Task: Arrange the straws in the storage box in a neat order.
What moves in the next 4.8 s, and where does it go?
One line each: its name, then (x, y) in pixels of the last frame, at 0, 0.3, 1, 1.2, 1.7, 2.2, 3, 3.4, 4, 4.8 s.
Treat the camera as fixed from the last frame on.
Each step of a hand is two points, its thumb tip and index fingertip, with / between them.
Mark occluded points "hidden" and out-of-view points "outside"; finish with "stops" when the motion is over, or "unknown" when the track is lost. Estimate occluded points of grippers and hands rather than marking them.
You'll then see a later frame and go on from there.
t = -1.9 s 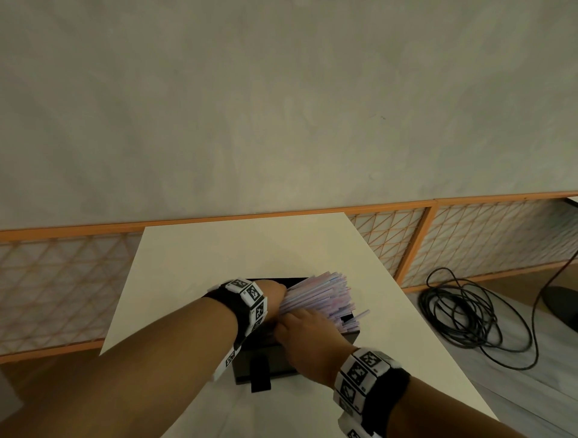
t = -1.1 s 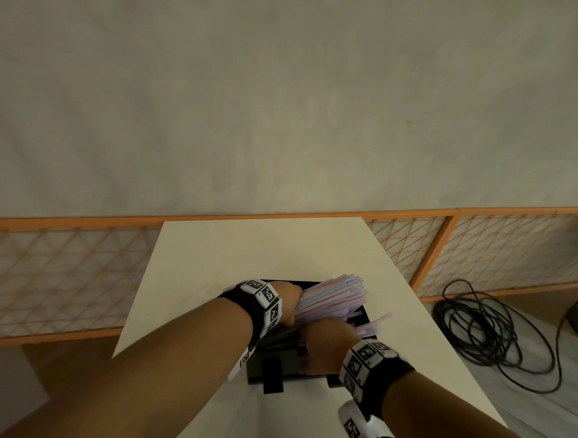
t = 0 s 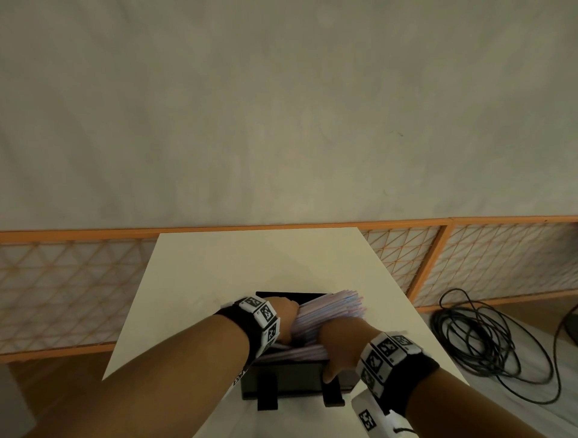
left hand: (286, 339)/(287, 319) (283, 341)/(285, 320) (284, 327)/(278, 316) (304, 328)/(278, 322) (278, 353)/(282, 311) (282, 354)/(282, 314) (268, 337)/(275, 322) (282, 322)/(279, 316) (278, 315)/(278, 308) (279, 322)/(278, 314)
right hand: (327, 379)/(333, 349) (327, 369)/(326, 338) (331, 348)/(327, 336) (325, 344)/(318, 334) (308, 345)/(313, 337) (371, 320)/(383, 312) (292, 362)/(286, 349) (287, 383)/(291, 368) (292, 370)/(298, 364) (289, 365)/(283, 341)

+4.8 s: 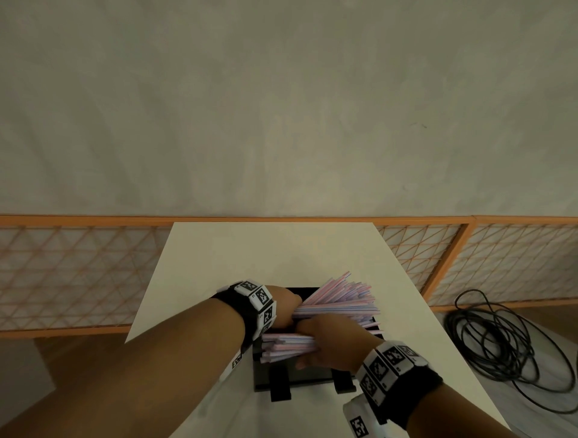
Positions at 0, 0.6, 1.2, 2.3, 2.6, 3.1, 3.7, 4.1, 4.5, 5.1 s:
bundle of pink and purple straws: (330, 307) (331, 307) (329, 308) (319, 324) (313, 328) (321, 321) (307, 326) stops
left hand: (290, 318)/(289, 310) (287, 319)/(286, 312) (286, 321)/(285, 309) (278, 339)/(294, 317) (284, 356)/(283, 325) (285, 366)/(274, 363) (266, 341)/(277, 338) (229, 323)/(243, 317) (229, 324)/(242, 326) (268, 332)/(259, 342)
right hand: (298, 364)/(294, 338) (285, 359)/(290, 321) (292, 347)/(294, 336) (322, 344)/(298, 298) (328, 337)/(320, 315) (326, 345)/(316, 325) (326, 341)/(310, 319) (328, 344)/(309, 317) (338, 335)/(319, 315) (323, 332)/(319, 319)

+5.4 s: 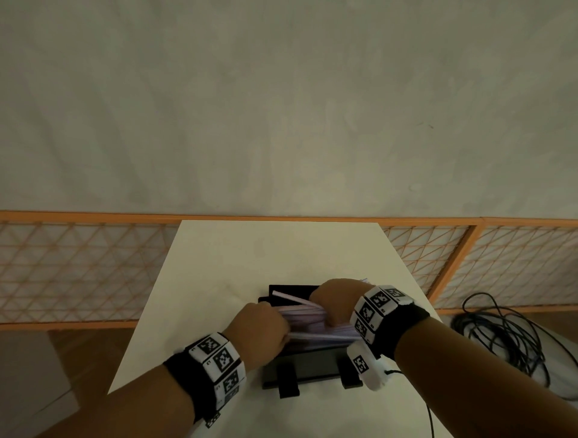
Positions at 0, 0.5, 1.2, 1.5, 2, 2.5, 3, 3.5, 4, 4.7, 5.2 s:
bundle of pink and purple straws: (311, 323) (318, 325) (328, 317) (323, 323) (341, 310) (334, 291) (326, 281) (321, 273) (315, 278) (328, 307) (331, 318)
left hand: (289, 330)/(278, 330) (312, 348)/(307, 299) (314, 333)/(311, 301) (302, 339)/(297, 316) (308, 329)/(302, 320) (307, 305)/(305, 303) (302, 309)/(300, 300) (301, 299)/(299, 289) (297, 301)/(295, 290) (300, 317)/(300, 300) (304, 345)/(296, 305)
right hand: (328, 326)/(320, 310) (334, 336)/(314, 305) (326, 332)/(326, 294) (329, 326)/(326, 298) (318, 323)/(314, 308) (320, 333)/(322, 334) (322, 328)/(320, 320) (316, 329)/(305, 306) (345, 303)/(333, 296) (369, 308)/(365, 296) (346, 316)/(359, 273)

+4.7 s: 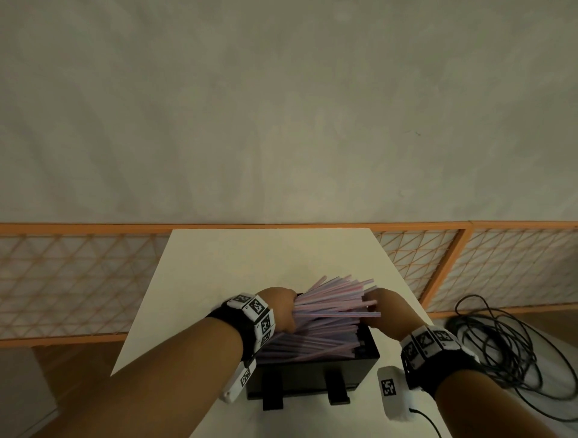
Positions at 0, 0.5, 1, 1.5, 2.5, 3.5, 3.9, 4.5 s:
bundle of pink and purple straws: (321, 316) (324, 327) (326, 332) (322, 331) (322, 330) (301, 345) stops
left hand: (292, 327)/(292, 309) (297, 356)/(289, 315) (310, 356)/(297, 319) (304, 352)/(294, 320) (300, 356)/(291, 308) (298, 355)/(293, 330) (295, 357)/(292, 334) (300, 356)/(284, 337)
right hand: (362, 316)/(358, 303) (338, 325)/(351, 280) (337, 309)/(348, 316) (339, 346)/(340, 292) (348, 364)/(350, 301) (302, 328)/(312, 327) unknown

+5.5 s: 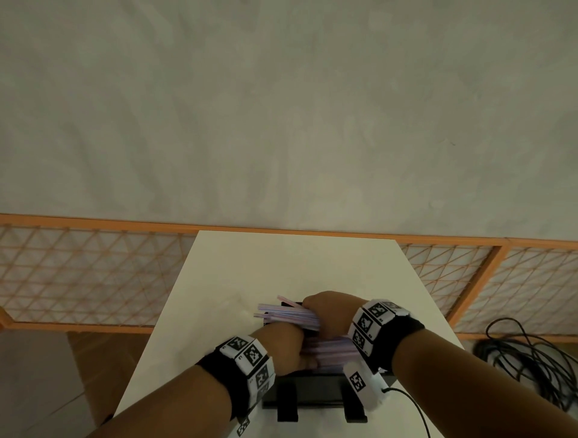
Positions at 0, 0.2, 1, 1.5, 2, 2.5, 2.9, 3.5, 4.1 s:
bundle of pink and purple straws: (316, 336) (319, 343) (330, 343) (337, 345) (335, 346) (341, 340) (338, 339) (336, 338) (330, 341)
left hand: (316, 358)/(309, 333) (313, 360)/(298, 357) (319, 352)/(307, 316) (312, 355)/(306, 314) (310, 369)/(301, 320) (294, 340)/(294, 328) (282, 330)/(287, 328) (279, 332)/(283, 331) (275, 336)/(287, 330)
right hand: (316, 332)/(309, 315) (318, 336)/(314, 326) (349, 343)/(338, 311) (373, 315)/(375, 294) (362, 359)/(370, 314) (324, 382)/(313, 357) (315, 403)/(313, 381) (298, 384)/(304, 349) (316, 381)/(309, 348)

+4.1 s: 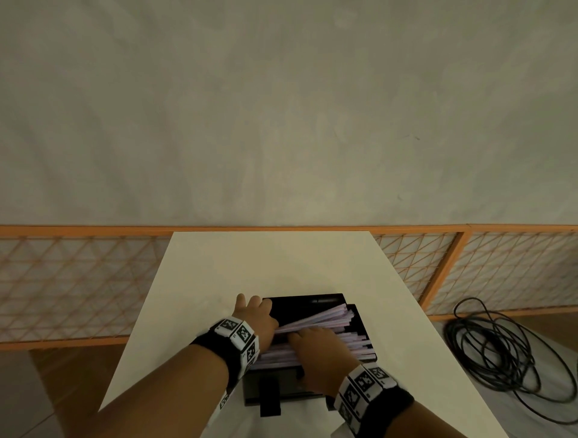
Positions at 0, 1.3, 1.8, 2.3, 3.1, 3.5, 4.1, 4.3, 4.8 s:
bundle of pink and purple straws: (312, 331) (295, 337) (317, 343) (313, 349) (315, 339) (315, 343) (315, 345) (312, 336) (298, 330)
left hand: (258, 331)/(269, 325) (291, 357)/(287, 327) (291, 379)/(294, 331) (291, 376)/(293, 341) (294, 378)/(290, 332) (295, 376)/(290, 334) (295, 379)/(290, 339) (294, 378)/(286, 338) (306, 368)/(300, 329)
right hand: (300, 370)/(292, 340) (295, 321)/(297, 323) (330, 306)/(332, 306) (317, 339)/(316, 328) (343, 318)/(339, 302) (332, 331)/(335, 325) (348, 339)/(344, 326) (354, 316)/(355, 302) (323, 325)/(319, 321)

